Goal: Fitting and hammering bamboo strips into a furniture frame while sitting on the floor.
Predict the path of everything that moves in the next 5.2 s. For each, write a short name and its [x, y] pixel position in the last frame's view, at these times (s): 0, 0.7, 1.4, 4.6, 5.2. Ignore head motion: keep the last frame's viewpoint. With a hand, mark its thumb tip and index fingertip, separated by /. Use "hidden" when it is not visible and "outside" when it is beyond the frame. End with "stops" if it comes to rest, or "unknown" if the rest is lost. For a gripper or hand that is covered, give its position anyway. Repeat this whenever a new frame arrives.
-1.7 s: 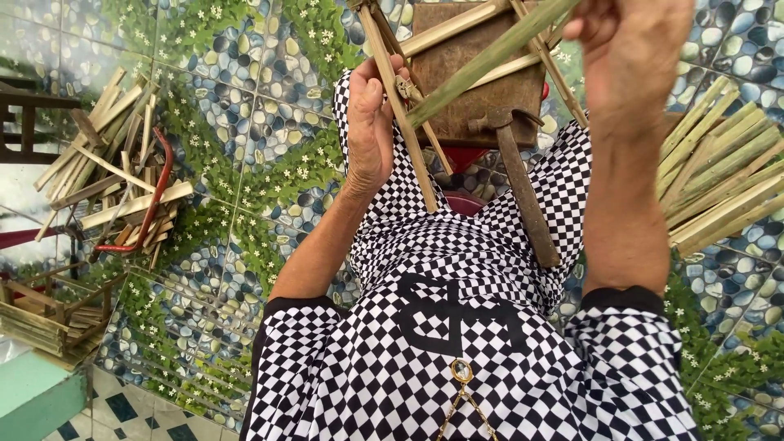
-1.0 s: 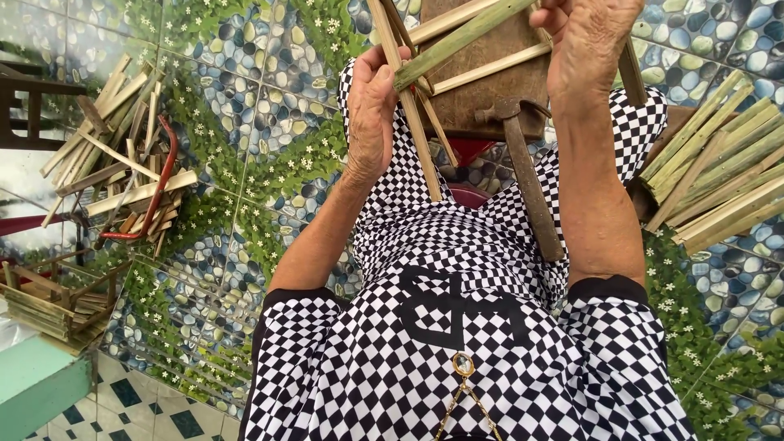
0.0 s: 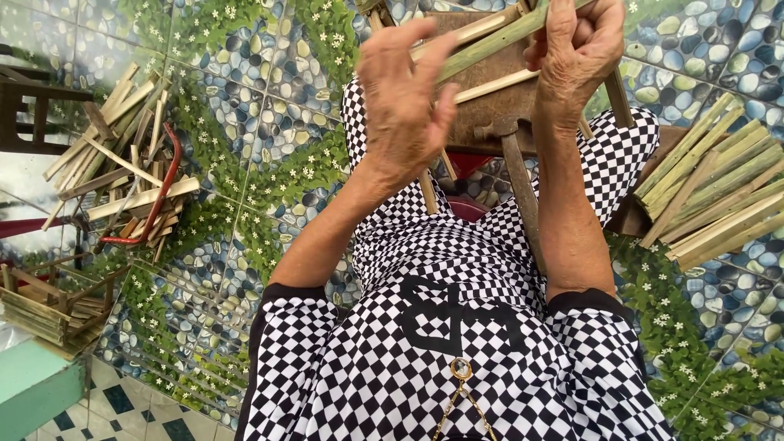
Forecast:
green bamboo strip: [492, 44] [497, 42] [477, 40] [476, 51] [489, 31]
left hand: [454, 78]/[448, 31] [478, 50]/[534, 4] [482, 39]/[516, 10] [494, 51]/[465, 45] [509, 36]/[500, 0]
right hand: outside/[568, 7] [568, 33]/[555, 35] [640, 42]/[627, 40] [614, 11]/[603, 18] outside

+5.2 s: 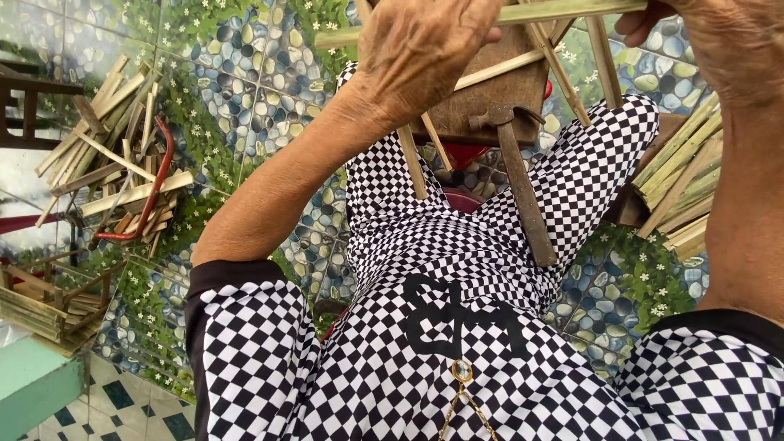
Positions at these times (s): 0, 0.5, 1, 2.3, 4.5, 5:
green bamboo strip: [480, 18] [475, 40] [457, 44] [470, 18] [464, 24] [461, 23]
left hand: [500, 22]/outside [478, 27]/[470, 35] [467, 19]/[462, 35] [506, 13]/[480, 8] [498, 16]/[480, 13] [495, 14]/[480, 10]
right hand: outside outside/[602, 10] [609, 11]/[593, 35] [652, 36]/[632, 43] unknown

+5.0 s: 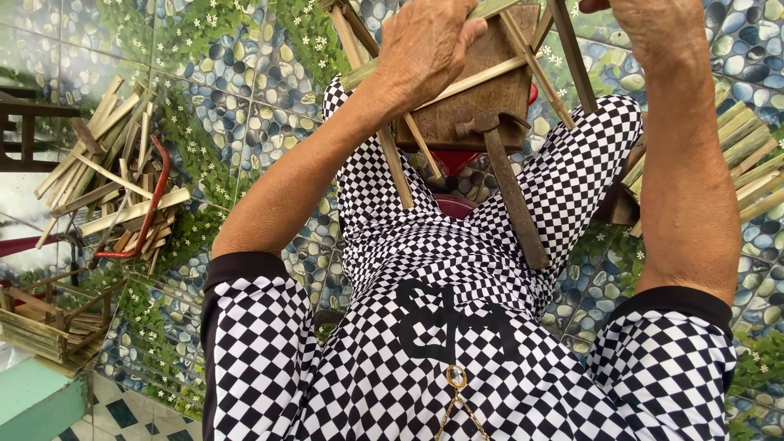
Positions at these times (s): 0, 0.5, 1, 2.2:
green bamboo strip: [443, 32] [445, 29] [444, 31] [334, 178]
left hand: [476, 22]/[461, 19] [472, 20]/[459, 27] [474, 29]/[463, 19] [331, 199]/[336, 202]

